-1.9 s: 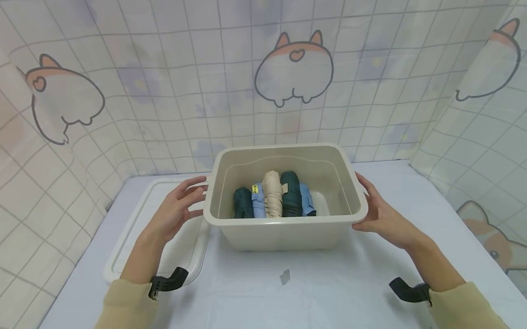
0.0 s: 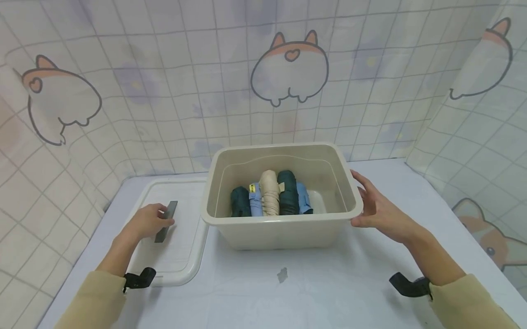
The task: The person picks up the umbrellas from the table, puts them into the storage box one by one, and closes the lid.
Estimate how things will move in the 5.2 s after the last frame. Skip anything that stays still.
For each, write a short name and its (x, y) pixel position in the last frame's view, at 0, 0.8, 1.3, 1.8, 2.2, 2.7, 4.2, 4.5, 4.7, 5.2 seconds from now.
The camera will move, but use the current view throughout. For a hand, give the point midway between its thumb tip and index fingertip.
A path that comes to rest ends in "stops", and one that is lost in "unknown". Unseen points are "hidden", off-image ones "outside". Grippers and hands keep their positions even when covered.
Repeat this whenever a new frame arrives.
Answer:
white box lid with gray handle: (166, 223) (166, 222) (164, 223) (163, 222) (157, 216) (143, 204) (185, 165) (205, 163) (220, 165) (248, 169)
left hand: (172, 214) (173, 212) (174, 213) (173, 213) (166, 208) (152, 197) (193, 157) (210, 157) (221, 160) (246, 165)

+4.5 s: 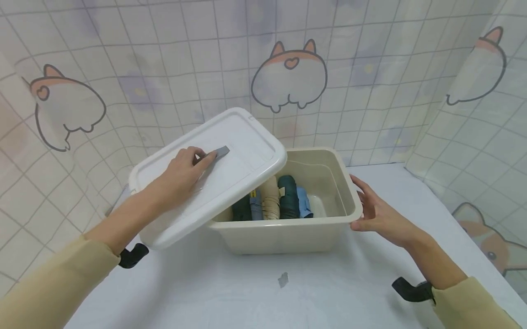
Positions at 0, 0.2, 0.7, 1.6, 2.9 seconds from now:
white box lid with gray handle: (207, 167) (221, 169) (248, 174) (275, 174) (282, 180)
left hand: (211, 162) (222, 165) (246, 170) (273, 172) (281, 180)

